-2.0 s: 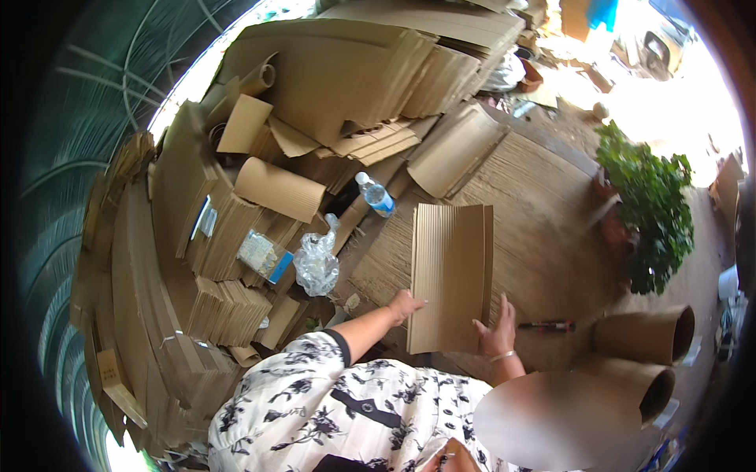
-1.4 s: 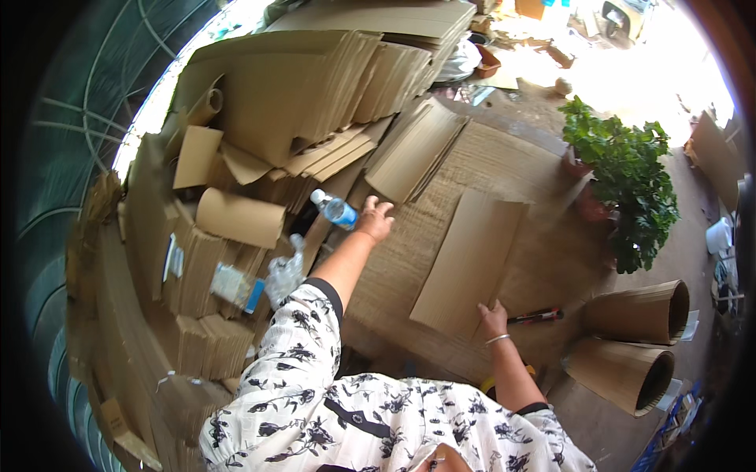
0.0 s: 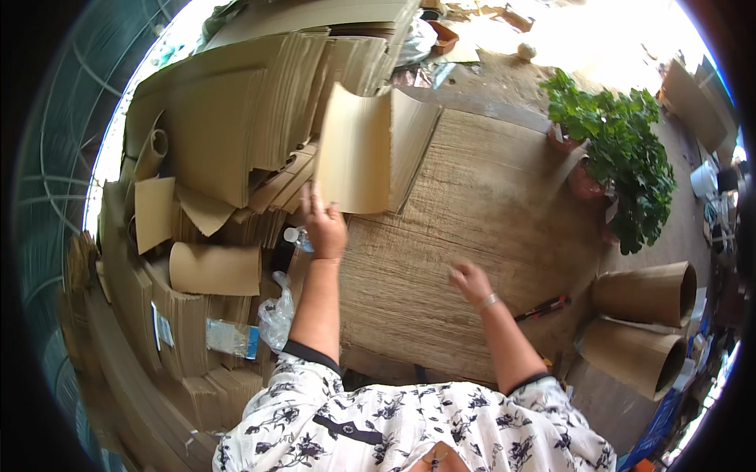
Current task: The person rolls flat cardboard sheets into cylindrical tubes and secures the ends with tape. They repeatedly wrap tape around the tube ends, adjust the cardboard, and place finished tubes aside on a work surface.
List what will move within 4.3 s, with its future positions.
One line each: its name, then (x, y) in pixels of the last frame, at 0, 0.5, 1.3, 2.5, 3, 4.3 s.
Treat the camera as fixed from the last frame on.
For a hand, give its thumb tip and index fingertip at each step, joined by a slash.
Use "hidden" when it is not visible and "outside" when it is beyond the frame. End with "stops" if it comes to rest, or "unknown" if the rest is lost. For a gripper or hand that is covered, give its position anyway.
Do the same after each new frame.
short corrugated cardboard piece: (357, 151) (425, 213) (425, 213) hidden hidden hidden
long cardboard sheet: (128, 265) (128, 265) (128, 265) (155, 321) (140, 328) (117, 337)
left hand: (332, 203)/(314, 180) (400, 274)/(399, 253) (194, 328)/(187, 318) (189, 396)/(189, 388) outside (177, 436)/(169, 444)
right hand: (451, 271)/(452, 262) (477, 318)/(477, 317) unknown

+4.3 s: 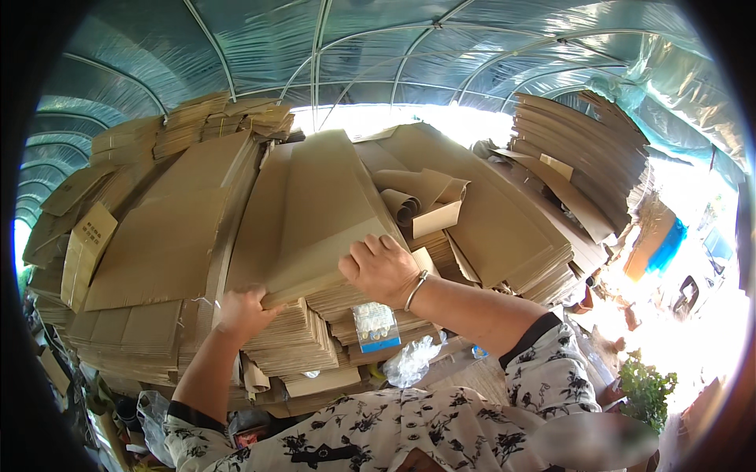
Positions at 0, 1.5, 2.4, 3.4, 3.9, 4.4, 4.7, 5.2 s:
long cardboard sheet: (328, 206) (327, 200) (335, 208) (335, 213) (335, 204) (440, 202) (525, 289) (599, 337)
left hand: (278, 309)/(262, 300) (283, 299)/(269, 287) (288, 267)/(269, 255) (309, 283)/(294, 266) (305, 293)/(294, 275) (352, 277)/(349, 268) (424, 336)/(431, 328) (465, 399)/(468, 399)
right hand: (349, 280)/(356, 261) (360, 265)/(368, 247) (384, 271)/(392, 253) (399, 279)/(405, 257) (375, 244)/(372, 232) (439, 267)/(443, 267) (508, 385)/(512, 379) (511, 453)/(511, 454)

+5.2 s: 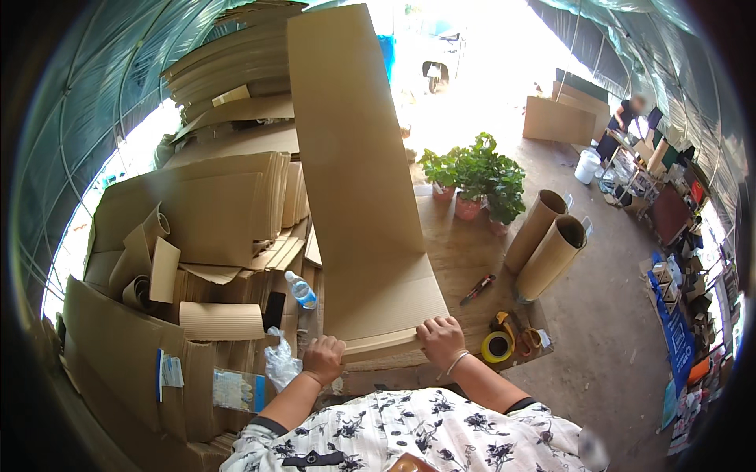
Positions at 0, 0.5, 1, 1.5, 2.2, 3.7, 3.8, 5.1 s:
long cardboard sheet: (358, 195) (389, 270) (392, 314) (394, 311) (389, 292) (387, 254) (386, 253) (390, 290)
left hand: (340, 350)/(341, 348) (366, 372)/(368, 366) (391, 359)/(386, 358) (401, 351)/(395, 353) (406, 333)/(400, 335) (389, 273)/(384, 277) (389, 270)/(384, 273) (398, 340)/(394, 335)
right hand: (422, 333)/(424, 334) (434, 366)/(428, 352) (429, 369)/(421, 353) (425, 359)/(417, 348) (413, 326)/(413, 324) (398, 276)/(397, 273) (398, 273)/(398, 270) (411, 346)/(411, 336)

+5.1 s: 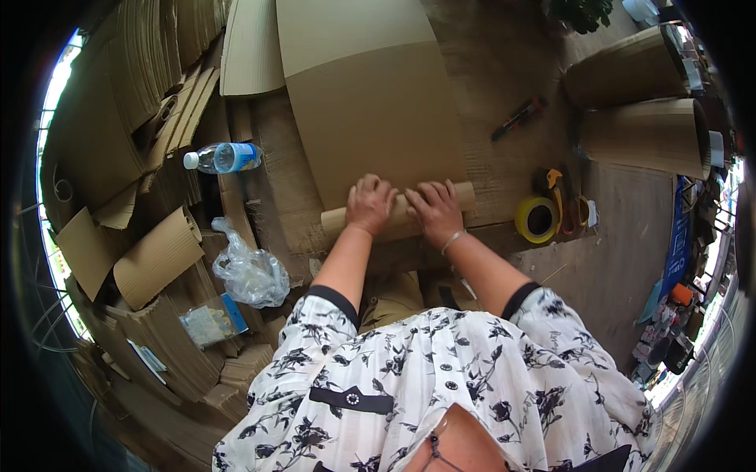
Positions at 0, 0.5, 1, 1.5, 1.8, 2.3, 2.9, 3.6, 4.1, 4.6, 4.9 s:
long cardboard sheet: (372, 112) (369, 93) (365, 74) (367, 63) (361, 53) (361, 40) (362, 36) (404, 128) (399, 109) (398, 97) (395, 82)
left hand: (393, 192)/(386, 186) (381, 153)/(374, 159) (373, 126)/(366, 133) (368, 101)/(363, 106) (369, 88)/(363, 93) (361, 60)/(356, 68) (375, 170)/(370, 153) (420, 217)/(413, 204) (415, 171)/(406, 164) (411, 139)/(404, 137) (408, 116)/(407, 109)
right hand: (412, 208)/(412, 193) (396, 166)/(402, 162) (386, 135)/(392, 134) (380, 103)/(388, 102) (378, 83)/(386, 85) (376, 72)/(379, 58) (396, 93)/(391, 77) (435, 223)/(438, 200) (429, 160)/(436, 160) (428, 131)/(433, 132) (419, 89)/(425, 92)

